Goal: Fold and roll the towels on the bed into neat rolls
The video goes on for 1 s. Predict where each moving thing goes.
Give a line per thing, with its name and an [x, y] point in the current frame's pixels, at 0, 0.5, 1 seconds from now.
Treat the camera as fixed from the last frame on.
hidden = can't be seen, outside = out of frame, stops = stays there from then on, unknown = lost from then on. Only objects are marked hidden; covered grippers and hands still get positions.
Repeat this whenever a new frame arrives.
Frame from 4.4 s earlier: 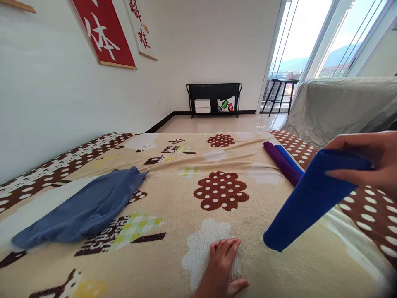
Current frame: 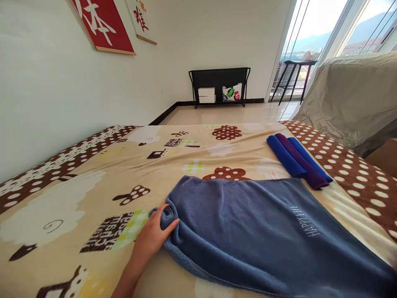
gray-blue towel: [267, 232] [252, 237] [239, 243]

